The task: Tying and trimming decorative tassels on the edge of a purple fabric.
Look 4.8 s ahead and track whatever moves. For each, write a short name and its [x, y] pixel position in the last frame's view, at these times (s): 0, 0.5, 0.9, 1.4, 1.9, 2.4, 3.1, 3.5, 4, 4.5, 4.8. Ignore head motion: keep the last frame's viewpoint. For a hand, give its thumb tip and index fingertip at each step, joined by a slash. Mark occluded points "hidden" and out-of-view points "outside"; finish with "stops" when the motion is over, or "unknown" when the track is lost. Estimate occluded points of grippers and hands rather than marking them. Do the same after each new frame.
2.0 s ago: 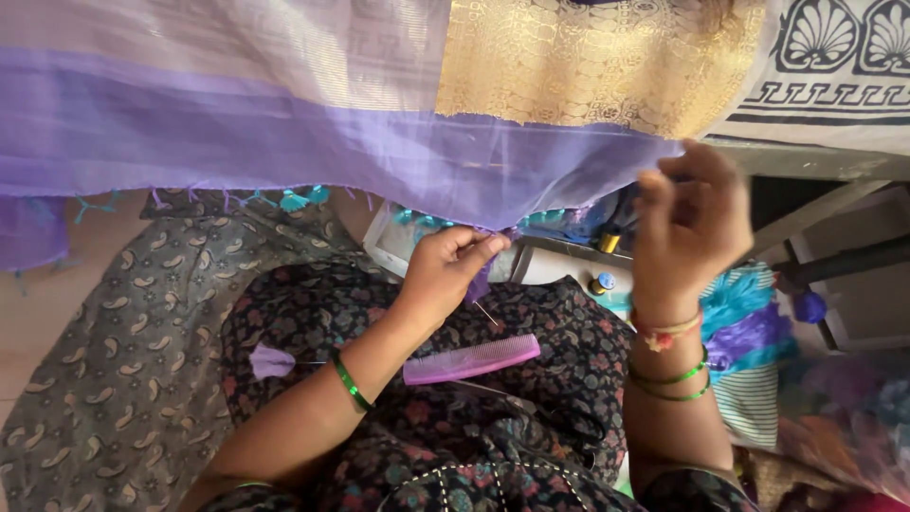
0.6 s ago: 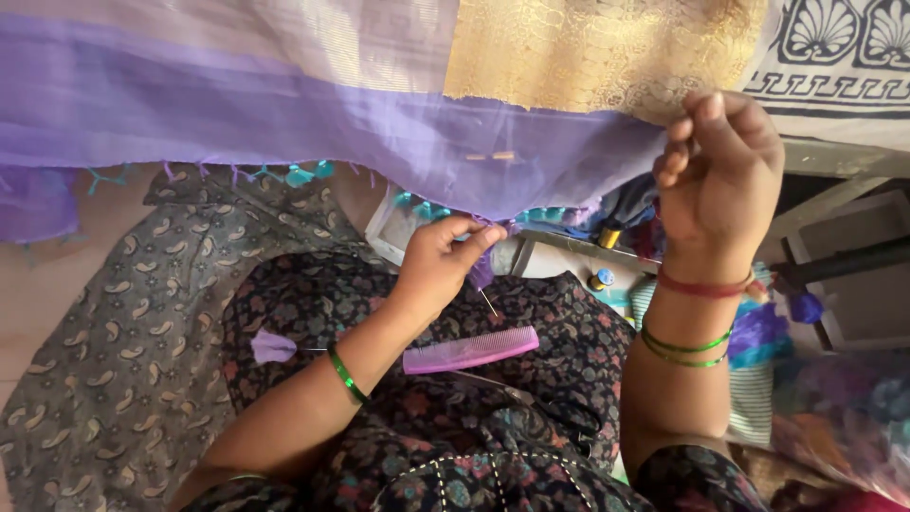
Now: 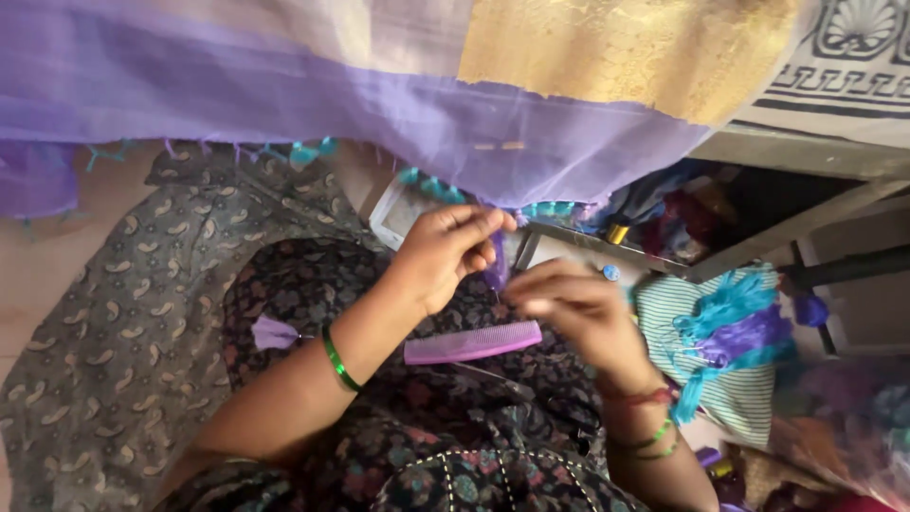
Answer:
dark purple tassel: [495, 263] [484, 268] [475, 272] [478, 267] [513, 221] [498, 216] [451, 260] [485, 217] [461, 229] [449, 224] [488, 211]
thin gold thread: [499, 296] [534, 226] [498, 274] [497, 261] [529, 224] [471, 200] [489, 217] [492, 218] [496, 219] [500, 220] [504, 220]
left hand: [492, 217]/[507, 227] [492, 210]/[508, 216] [490, 211]/[505, 217] [489, 210]/[505, 220] [502, 225]/[509, 227] [481, 217]/[490, 209] [478, 214]/[487, 210] [479, 218]/[477, 208] [482, 219]/[476, 214] [490, 224]/[490, 213] [487, 221]/[486, 214]
right hand: [538, 301]/[532, 295] [572, 263]/[576, 256] [502, 292]/[498, 235] [512, 277]/[513, 260] [555, 238]/[545, 230] [477, 186]/[467, 183] [498, 222]/[502, 202] [508, 241]/[497, 231] [486, 189]/[478, 175] [527, 242]/[507, 236] [498, 193]/[486, 184]

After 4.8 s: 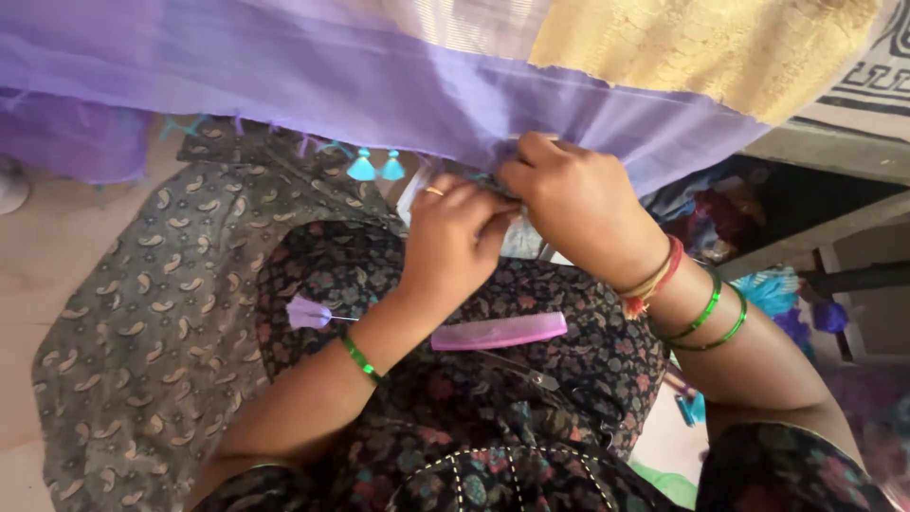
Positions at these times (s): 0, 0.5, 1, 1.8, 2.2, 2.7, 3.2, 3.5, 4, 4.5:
dark purple tassel: [515, 208] [527, 217] [508, 243] [522, 222] [508, 237] [490, 237] [500, 255] [506, 254] [522, 224] [524, 224]
left hand: [514, 218]/[512, 211] [524, 226]/[522, 215] [512, 203]/[506, 208] [520, 228]/[518, 237] [511, 212]/[503, 207] [524, 239]/[522, 227] [515, 234]/[516, 225] [508, 224]/[503, 221] [512, 247]/[512, 241] [530, 260]/[528, 241]
right hand: [526, 190]/[515, 181] [543, 216]/[542, 212] [535, 215]/[534, 220] [531, 214]/[532, 213] [530, 216]/[534, 212] [539, 227]/[543, 220] [537, 227]/[534, 209] [534, 230]/[518, 207] [551, 214]/[549, 212] [534, 239]/[535, 235]

